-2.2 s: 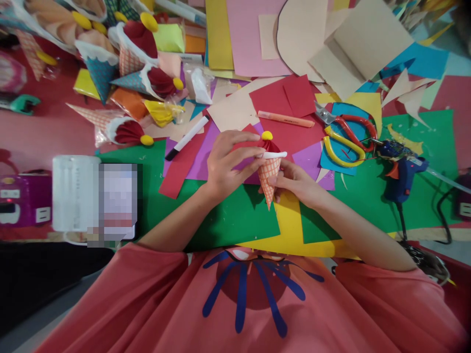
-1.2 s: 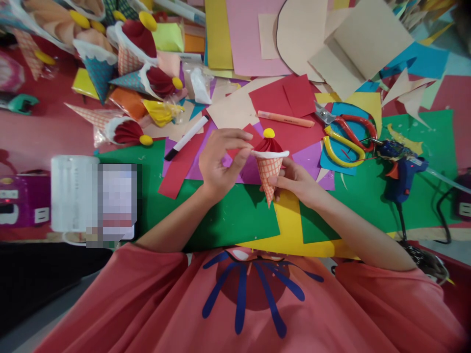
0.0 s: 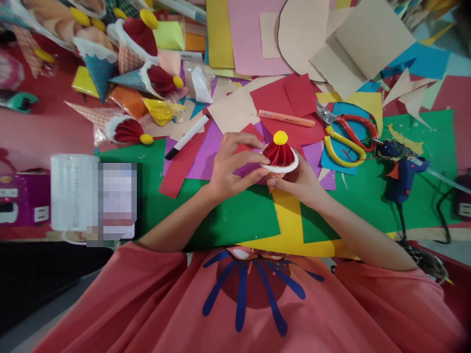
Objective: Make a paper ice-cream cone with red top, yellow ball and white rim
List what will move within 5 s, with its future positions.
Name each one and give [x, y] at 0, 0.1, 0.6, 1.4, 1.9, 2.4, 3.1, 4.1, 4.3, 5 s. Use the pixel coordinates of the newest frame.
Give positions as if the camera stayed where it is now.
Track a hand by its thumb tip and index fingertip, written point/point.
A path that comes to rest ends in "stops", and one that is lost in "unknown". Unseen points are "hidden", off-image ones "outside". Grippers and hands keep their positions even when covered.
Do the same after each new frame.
left hand: [269, 170]/[267, 161] [269, 170]/[267, 162] [269, 171]/[271, 163] [268, 173]/[269, 163] [270, 171]/[271, 164] [268, 172]/[280, 156] [266, 166]/[274, 156] [277, 184]/[276, 174] [277, 183]/[275, 175] [272, 179]/[271, 176]
right hand: [264, 181]/[268, 153] [264, 182]/[268, 153] [267, 176]/[274, 148] [272, 176]/[270, 146] [270, 175]/[276, 141] [279, 165]/[278, 152] [275, 171]/[273, 156] [281, 177]/[269, 170] unknown

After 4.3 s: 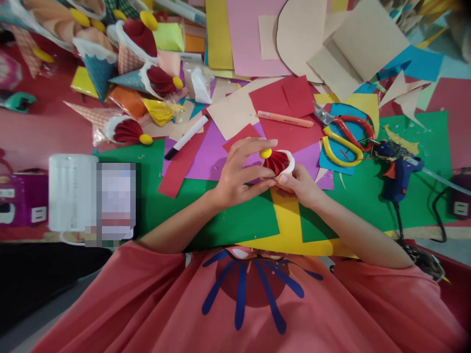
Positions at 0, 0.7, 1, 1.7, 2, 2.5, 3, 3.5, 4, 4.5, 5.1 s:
paper ice-cream cone with red top: [279, 169] [278, 169] [278, 164] [278, 165] [279, 170] [275, 170] [278, 160] [276, 160] [277, 160] [278, 160] [280, 156]
left hand: [275, 182]/[273, 175] [271, 179]/[270, 176] [264, 170]/[265, 160] [275, 187]/[274, 142] [277, 190]/[285, 151] [269, 192]/[273, 144] [269, 191]/[281, 138] [267, 189]/[278, 136] [274, 196]/[280, 139] [274, 197]/[280, 138] [275, 198]/[285, 144]

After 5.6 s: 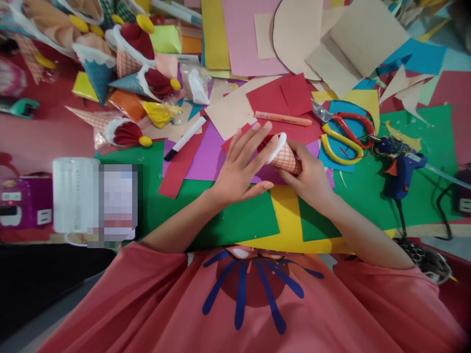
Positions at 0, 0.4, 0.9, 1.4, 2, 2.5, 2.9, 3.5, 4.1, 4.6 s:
paper ice-cream cone with red top: [279, 154] [277, 155] [275, 156] [273, 157] [273, 158] [273, 151] [272, 153] [272, 151] [270, 152] [270, 159]
left hand: [271, 192]/[279, 137] [268, 190]/[273, 131] [270, 187]/[273, 133] [271, 189]/[272, 131] [274, 177]/[271, 136] [277, 183]/[270, 130] [276, 186]/[268, 126] [277, 190]/[271, 130] [272, 189]/[267, 128] [261, 155]/[264, 129]
right hand: [277, 169]/[276, 145] [272, 170]/[276, 144] [277, 169]/[276, 144] [281, 168]/[275, 145] [276, 173]/[273, 149] [272, 168]/[273, 145] [272, 169]/[274, 143] [281, 166]/[275, 141] [283, 164]/[275, 142] [269, 171]/[268, 167]

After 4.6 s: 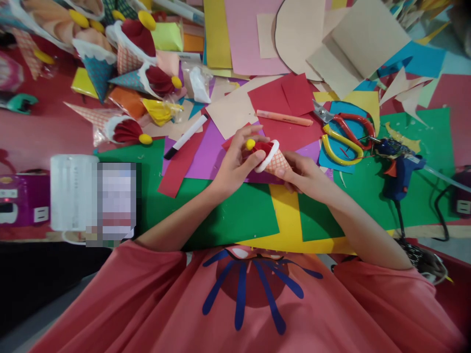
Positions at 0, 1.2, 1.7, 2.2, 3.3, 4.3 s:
paper ice-cream cone with red top: [271, 159] [271, 174] [269, 178] [270, 173] [269, 163] [278, 171]
left hand: [262, 154]/[265, 129] [275, 181]/[282, 155] [277, 180]/[281, 169] [269, 164]/[278, 151] [262, 160]/[261, 139] [270, 171]/[277, 148]
right hand: [270, 171]/[268, 166] [269, 172]/[274, 185] [267, 174]/[270, 182] [269, 172]/[270, 182] [273, 168]/[267, 161] [271, 175]/[281, 180]

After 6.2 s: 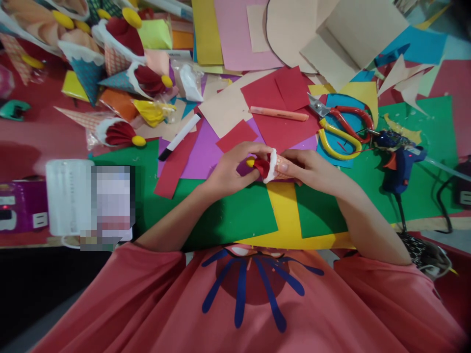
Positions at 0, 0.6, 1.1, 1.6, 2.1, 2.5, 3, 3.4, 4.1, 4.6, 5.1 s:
left hand: [261, 168]/[270, 152] [262, 171]/[267, 163] [261, 170]/[267, 161] [259, 167]/[264, 159] [258, 162]/[263, 149] [262, 161]/[254, 154] [264, 167]/[261, 168] [264, 169]/[262, 170] [265, 168]/[261, 170] [266, 167]/[262, 169] [262, 162]/[258, 163]
right hand: [270, 165]/[280, 173] [267, 168]/[280, 176] [268, 167]/[280, 175] [269, 168]/[278, 173] [273, 167]/[275, 166] [272, 170]/[272, 165] [267, 173]/[275, 173] [264, 172]/[276, 175] [265, 171]/[274, 173] [266, 170]/[272, 172] [270, 167]/[271, 171]

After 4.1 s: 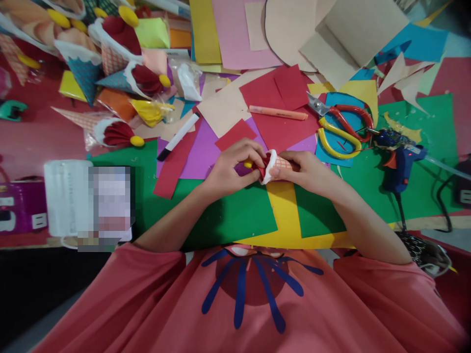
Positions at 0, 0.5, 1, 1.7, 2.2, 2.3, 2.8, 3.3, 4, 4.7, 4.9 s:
left hand: [264, 168]/[261, 170] [265, 167]/[261, 168] [261, 162]/[257, 163] [263, 169]/[262, 170] [262, 170]/[263, 172] [262, 170]/[263, 173] [263, 170]/[262, 173] [263, 169]/[261, 172] [258, 152]/[255, 149] [264, 157]/[259, 157] [265, 161]/[261, 160]
right hand: [264, 170]/[274, 172] [265, 170]/[271, 171] [269, 167]/[271, 170] [271, 163]/[274, 177] [267, 166]/[279, 177] [267, 166]/[279, 177] [268, 166]/[279, 176] [269, 166]/[275, 174] [273, 164]/[266, 158] [268, 165]/[273, 169] [267, 163]/[278, 173]

